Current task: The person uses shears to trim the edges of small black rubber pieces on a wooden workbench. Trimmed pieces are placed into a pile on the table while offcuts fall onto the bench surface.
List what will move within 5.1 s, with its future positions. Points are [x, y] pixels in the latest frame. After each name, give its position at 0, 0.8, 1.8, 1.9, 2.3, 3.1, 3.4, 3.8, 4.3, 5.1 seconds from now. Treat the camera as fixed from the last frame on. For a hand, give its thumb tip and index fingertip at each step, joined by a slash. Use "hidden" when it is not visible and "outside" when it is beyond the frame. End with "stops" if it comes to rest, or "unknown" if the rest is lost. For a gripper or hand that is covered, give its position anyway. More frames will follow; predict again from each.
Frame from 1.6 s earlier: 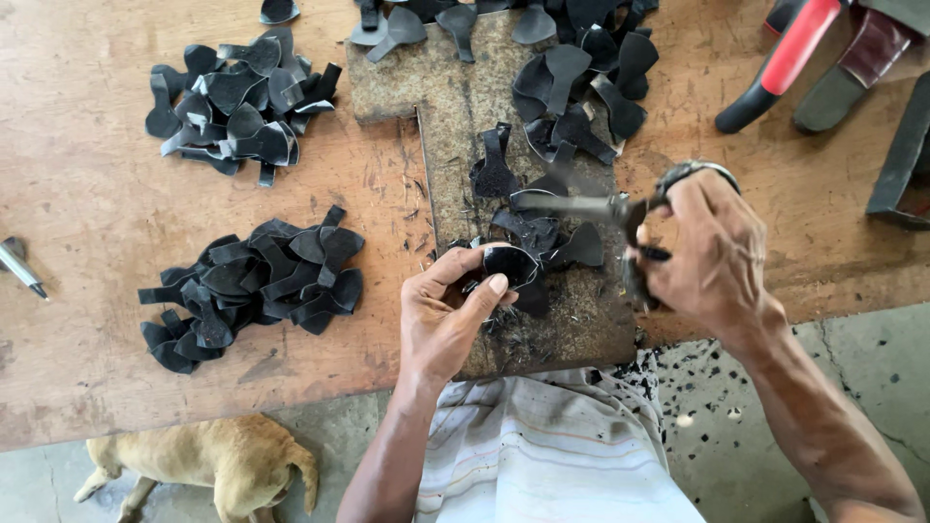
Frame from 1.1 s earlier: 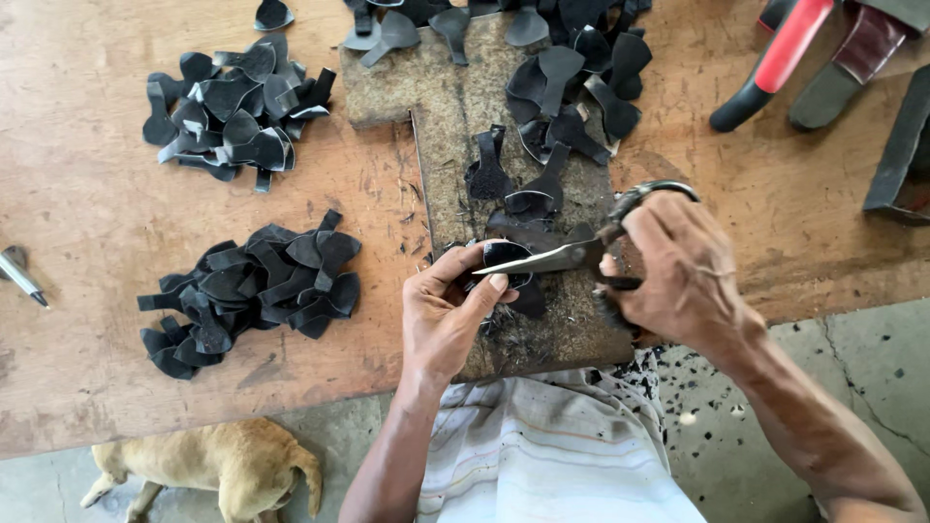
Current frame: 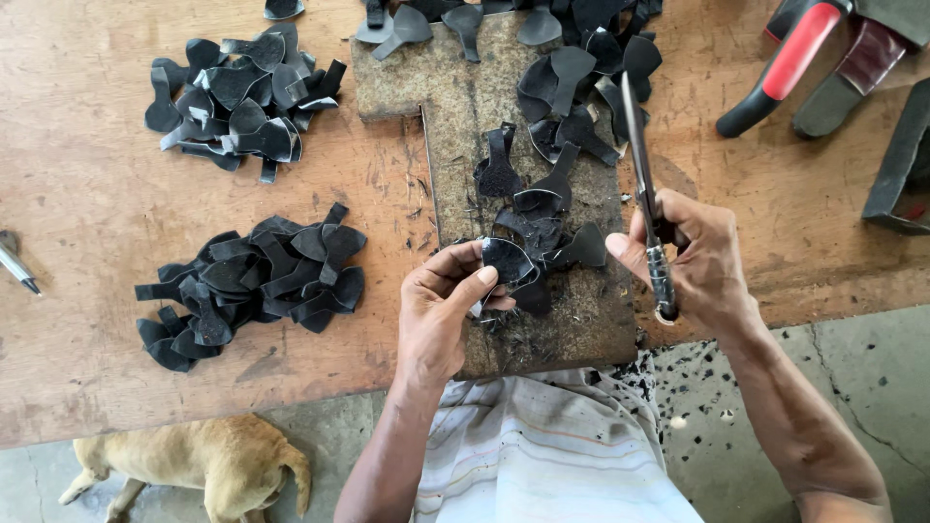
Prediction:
large metal shears: [648, 211] [579, 253] [582, 257] [581, 256] [612, 239] [578, 257] [576, 256] [581, 247] [581, 259] [583, 265]
black rubber piece with white edge: [506, 263] [524, 273] [531, 285] [530, 286] [504, 273] [509, 273] [507, 275] [511, 267] [493, 280] [491, 294]
left hand: [489, 271]/[491, 247] [525, 288]/[528, 256] [526, 294]/[534, 267] [524, 294]/[533, 271] [505, 281]/[500, 270] [519, 276]/[511, 248] [517, 274]/[509, 249] [518, 271]/[506, 244] [512, 286]/[519, 265] [520, 299]/[516, 296]
right hand: [617, 247]/[640, 251] [602, 251]/[620, 226] [610, 234]/[642, 246] [605, 235]/[640, 247] [635, 242]/[653, 246] [603, 258]/[626, 245] [601, 252]/[628, 251] [605, 245]/[626, 255] [610, 248]/[632, 237] [614, 247]/[642, 250]

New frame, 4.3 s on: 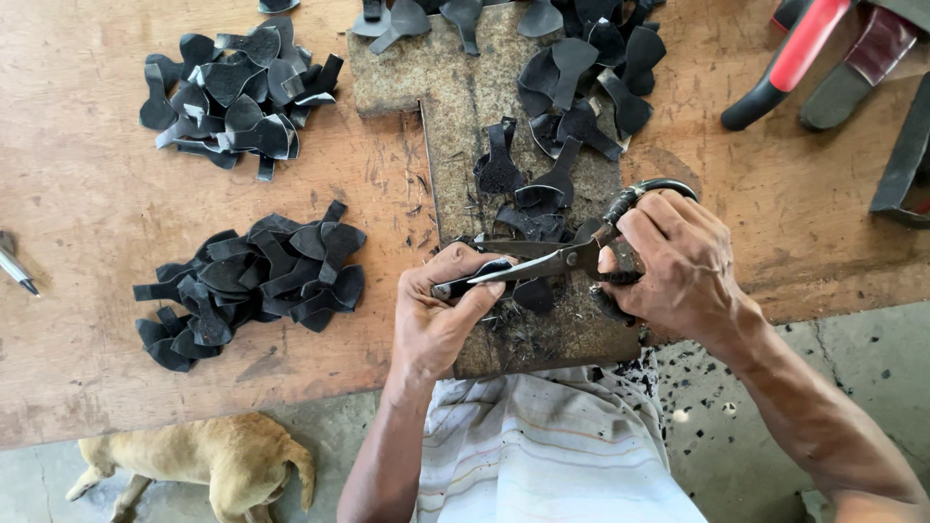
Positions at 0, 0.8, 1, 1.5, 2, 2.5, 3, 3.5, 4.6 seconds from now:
large metal shears: [573, 259] [575, 266] [576, 266] [600, 250] [592, 278] [630, 274] [625, 257] [629, 257] [640, 234]
black rubber piece with white edge: [480, 279] [478, 293] [478, 292] [488, 285] [504, 296] hidden hidden hidden hidden
black paddle-shaped rubber piece: [498, 167] [498, 167] [498, 167] [498, 167] [498, 167] [498, 167] [505, 166] [509, 203] [485, 234]
left hand: [500, 286]/[507, 263] [507, 299]/[504, 296] [507, 302]/[503, 301] [507, 299]/[507, 274] [510, 306]/[507, 263] [380, 218]/[349, 176] [519, 192]/[511, 159] [517, 218]/[511, 202] [503, 245]/[511, 230]
right hand: [602, 248]/[625, 237] [607, 247]/[635, 251] [607, 251]/[637, 253] [627, 244]/[642, 248] [584, 300]/[623, 293] [602, 298]/[649, 293] [598, 286]/[628, 286] [641, 267]/[672, 273] [653, 264]/[678, 219]

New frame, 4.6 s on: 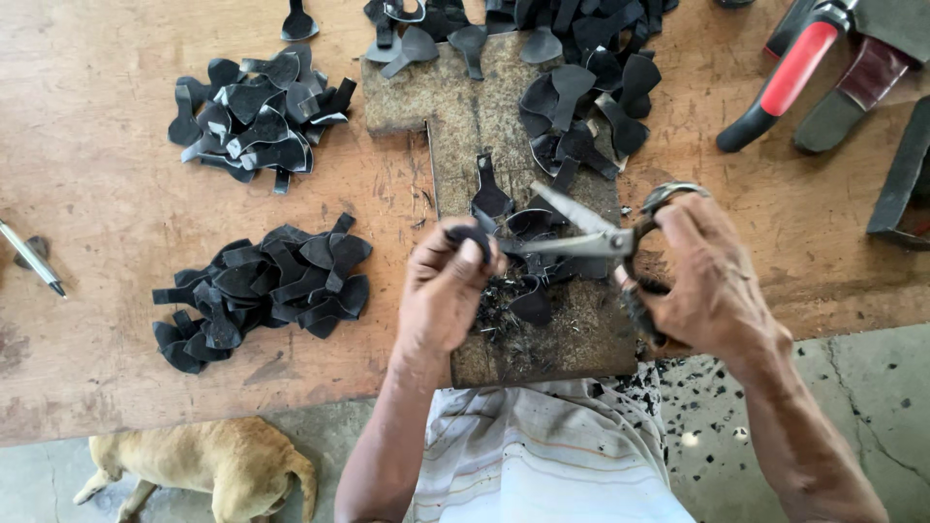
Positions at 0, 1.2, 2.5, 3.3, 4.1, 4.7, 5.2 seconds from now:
large metal shears: [616, 243] [578, 269] [592, 269] [627, 243] [592, 275] stops
black paddle-shaped rubber piece: [469, 243] [515, 281] [514, 293] stops
left hand: [479, 250]/[486, 236] [524, 293]/[533, 273] [536, 295]/[542, 279] [501, 289]/[506, 283] [520, 292]/[499, 268] [525, 294]/[500, 262] [520, 293]/[494, 260]
right hand: [630, 272]/[652, 228] [604, 272]/[623, 242] [623, 252]/[654, 262] [657, 267]/[675, 261] [626, 272]/[644, 249] [633, 263]/[651, 263] [626, 271]/[653, 279]

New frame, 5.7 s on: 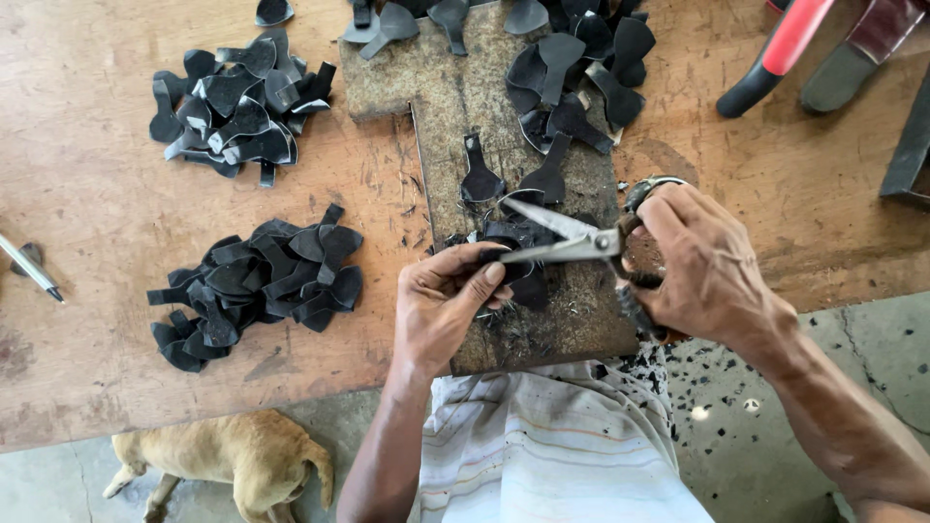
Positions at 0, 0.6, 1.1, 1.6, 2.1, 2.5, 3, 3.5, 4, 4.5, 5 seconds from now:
large metal shears: [603, 243] [569, 253] [574, 257] [579, 261] [589, 223] [608, 213] [589, 232] [569, 250] [568, 256] [568, 260] [594, 227]
black paddle-shaped rubber piece: [497, 259] [498, 268] [502, 279] [507, 288] [502, 275] [493, 269] [469, 271] [484, 269] [480, 272] [471, 279] [475, 270]
left hand: [497, 270]/[501, 248] [507, 281]/[516, 254] [509, 287]/[518, 265] [516, 288]/[522, 270] [501, 281]/[510, 264] [491, 279]/[490, 261] [471, 273]/[467, 277] [498, 275]/[476, 240] [505, 281]/[478, 240] [498, 287]/[471, 236] [476, 274]/[473, 237]
right hand: [634, 265]/[647, 228] [599, 241]/[622, 233] [604, 234]/[636, 246] [610, 246]/[640, 251] [626, 235]/[647, 222] [634, 232]/[657, 211] [609, 252]/[630, 230] [600, 246]/[621, 218] [601, 238]/[621, 226] [603, 243]/[630, 247] [610, 246]/[634, 241]

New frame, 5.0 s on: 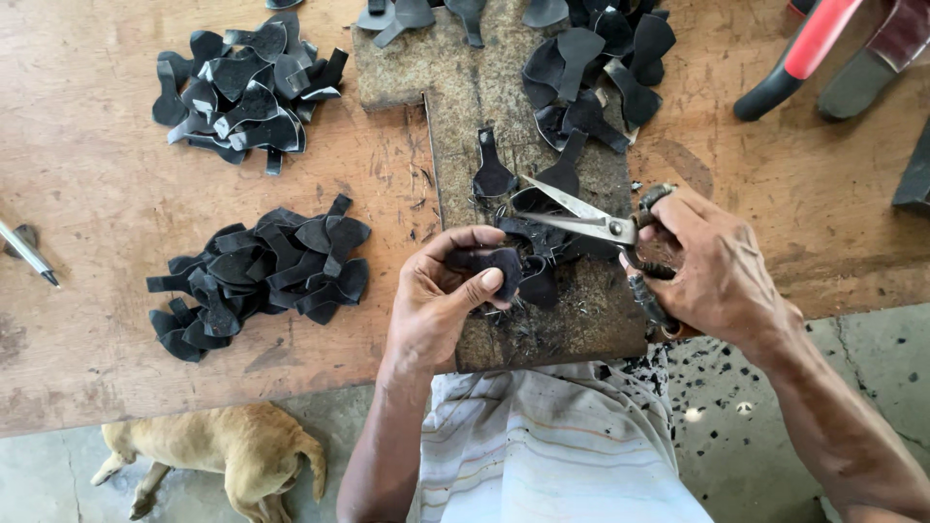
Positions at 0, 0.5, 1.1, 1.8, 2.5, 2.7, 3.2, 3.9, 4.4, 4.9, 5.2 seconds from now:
large metal shears: [616, 228] [618, 214] [576, 238] [576, 238] [593, 204] [612, 214] [624, 214] [593, 227] [644, 223] [620, 230] [627, 237]
black paddle-shaped rubber piece: [494, 269] [531, 284] [537, 286] [536, 285] [519, 276] [502, 261] [491, 248] [554, 280] [531, 271] [508, 258] [495, 245]
left hand: [496, 273]/[493, 235] [534, 291]/[531, 266] [545, 295]/[539, 270] [544, 295]/[539, 270] [521, 283]/[514, 258] [507, 267]/[493, 248] [500, 252]/[488, 238] [565, 299]/[560, 284] [538, 286]/[530, 266] [513, 273]/[522, 246] [496, 262]/[505, 243]
right hand: [632, 248]/[658, 244] [585, 273]/[607, 259] [567, 270]/[584, 260] [565, 271]/[574, 262] [571, 256]/[586, 250] [597, 245]/[636, 241] [651, 242]/[684, 219] [574, 236]/[586, 217] [613, 260]/[642, 236] [609, 260]/[667, 252] [626, 263]/[676, 246]

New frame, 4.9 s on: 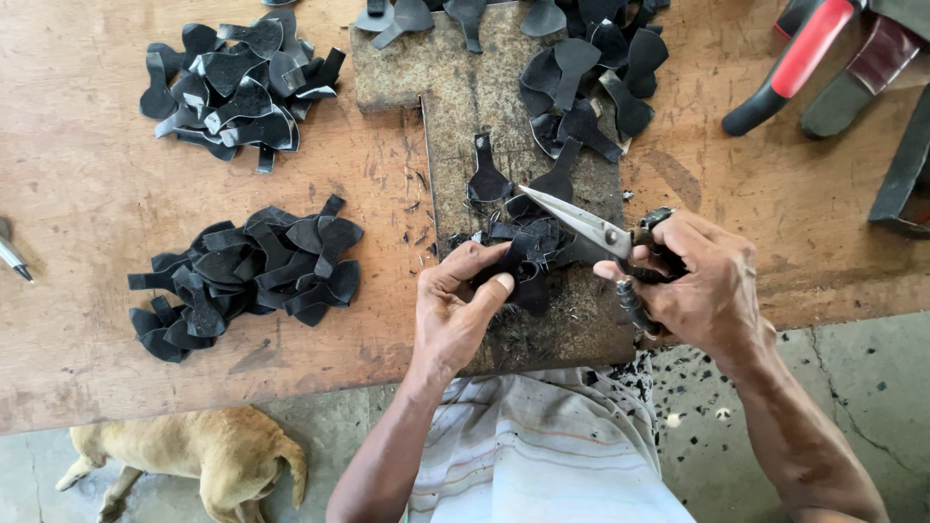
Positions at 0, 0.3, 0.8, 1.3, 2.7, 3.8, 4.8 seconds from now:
large metal shears: [613, 240] [620, 246] [622, 271] [623, 282] [595, 269] [624, 234] [590, 263]
black paddle-shaped rubber piece: [503, 264] [491, 250] [475, 290] [486, 300] [488, 283] [308, 253] [308, 253]
black paddle-shaped rubber piece: [532, 296] [532, 296] [532, 296] [532, 296] [532, 296] [510, 275] [496, 251]
left hand: [507, 279]/[516, 253] [491, 268]/[500, 249] [498, 306]/[496, 228] [513, 323]/[520, 250] [474, 297]/[489, 249] [505, 272]/[501, 259] [491, 264]/[486, 236]
right hand: [602, 269]/[659, 262] [618, 272]/[667, 257] [659, 257]/[686, 246] [672, 262]/[691, 258] [575, 295]/[602, 294] [587, 276]/[608, 277] [572, 288]/[605, 287]

